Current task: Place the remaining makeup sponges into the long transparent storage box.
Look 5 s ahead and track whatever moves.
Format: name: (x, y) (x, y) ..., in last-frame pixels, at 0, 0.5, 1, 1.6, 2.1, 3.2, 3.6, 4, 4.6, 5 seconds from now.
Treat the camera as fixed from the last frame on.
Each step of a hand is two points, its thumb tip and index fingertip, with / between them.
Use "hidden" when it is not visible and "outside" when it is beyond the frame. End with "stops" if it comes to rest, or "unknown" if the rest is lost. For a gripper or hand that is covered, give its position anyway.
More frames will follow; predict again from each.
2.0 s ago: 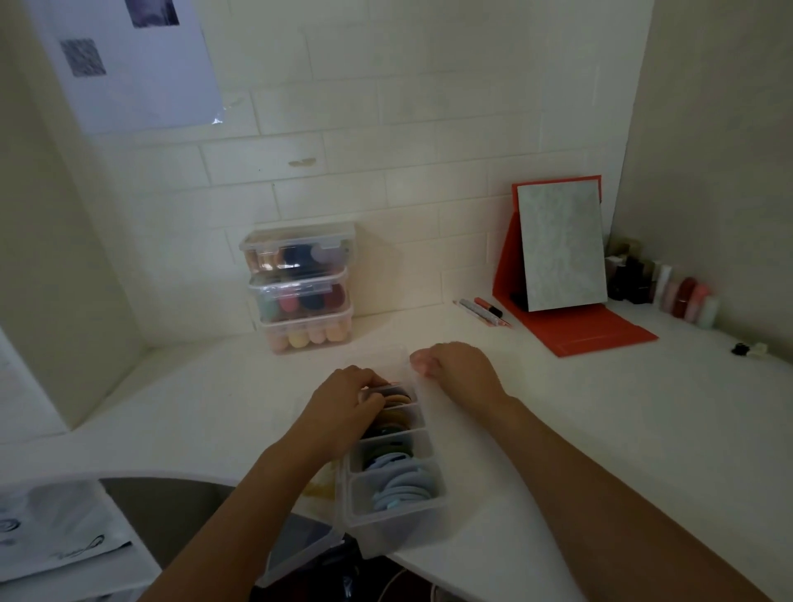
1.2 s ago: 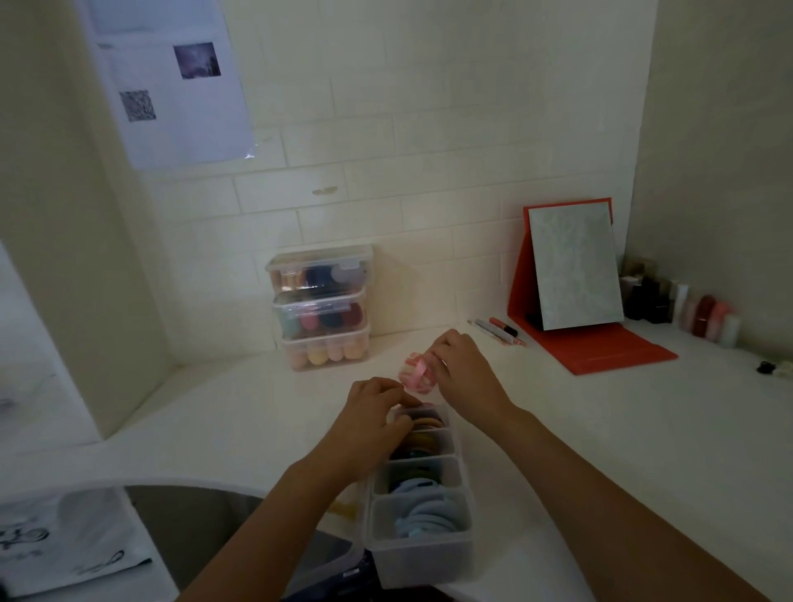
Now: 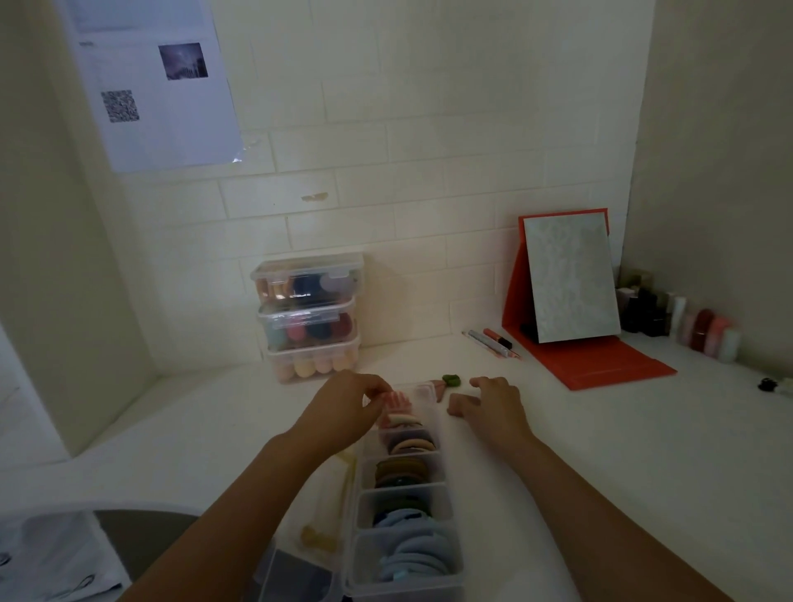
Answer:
bright pink makeup puff: (395, 403) (411, 407) (403, 412) stops
dusty pink makeup puff: (456, 407) (461, 401) (415, 374) (413, 408) hidden hidden hidden hidden hidden hidden
dusty pink makeup puff: (437, 389) (437, 389) (437, 389) (437, 389) (437, 389) (445, 363) (409, 377) (415, 376) (411, 387) (418, 410)
left hand: (388, 389)/(395, 382) (401, 393)/(401, 421) (398, 390)/(396, 413) (404, 393)/(403, 402) (402, 395)/(411, 395) (400, 399)/(414, 406) (401, 394)/(416, 401) (400, 397)/(410, 403) stops
right hand: (454, 400)/(472, 378) (462, 387)/(464, 386) (425, 363)/(421, 347) (401, 394)/(403, 396) (449, 374)/(453, 367) (460, 342)/(442, 348) (420, 356)/(404, 368) (416, 373)/(414, 363) (413, 385)/(412, 376) (412, 397)/(408, 399)

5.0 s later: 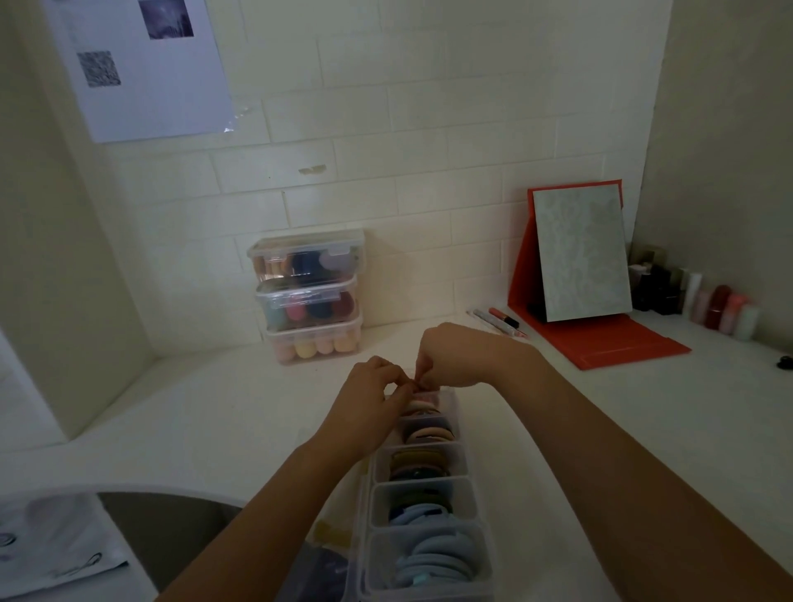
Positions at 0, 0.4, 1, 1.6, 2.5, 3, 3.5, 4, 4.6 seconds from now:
small green makeup sponge: (455, 361) (455, 361) (446, 336) (423, 348) (387, 366) (390, 375) (409, 372) (409, 372) hidden
long transparent storage box with yellow handle: (424, 487) (424, 487) (424, 487) (424, 487) (418, 458) (421, 455) (431, 450) (427, 426) (405, 444)
left hand: (410, 377)/(413, 380) (412, 380)/(425, 376) (413, 373)/(407, 373) (321, 400)/(301, 394) (310, 398)/(311, 388) (352, 354)/(353, 344) (345, 355)/(356, 344) (425, 368)/(462, 330) (406, 456)/(364, 370)
right hand: (417, 377)/(412, 379) (462, 346)/(454, 335) (443, 348)/(443, 346) (355, 361)/(368, 354) (382, 358)/(391, 353) (388, 361)/(389, 364) (444, 346)/(440, 344) (526, 361)/(513, 351) (483, 419)/(466, 370)

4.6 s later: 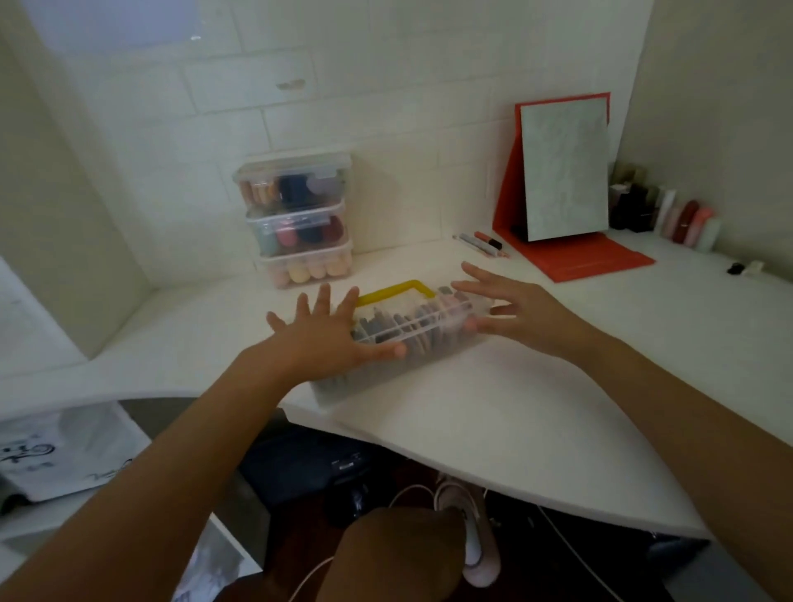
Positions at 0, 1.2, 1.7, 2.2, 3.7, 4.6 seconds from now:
long transparent storage box with yellow handle: (399, 338) (346, 319) (247, 322) (201, 302) (194, 264) (194, 264)
small clear lidded box of beige and navy sponges: (294, 184) (294, 184) (294, 184) (294, 184) (294, 184) (232, 195)
left hand: (399, 351)/(359, 286) (323, 338)/(325, 274) (270, 317)/(262, 289) (195, 304)/(199, 282) (222, 215)/(207, 180) (202, 188)/(200, 186)
right hand: (466, 322)/(452, 281) (397, 308)/(403, 277) (336, 321)/(317, 272) (344, 297)/(371, 268) (327, 269)/(342, 260) (331, 268)/(347, 259)

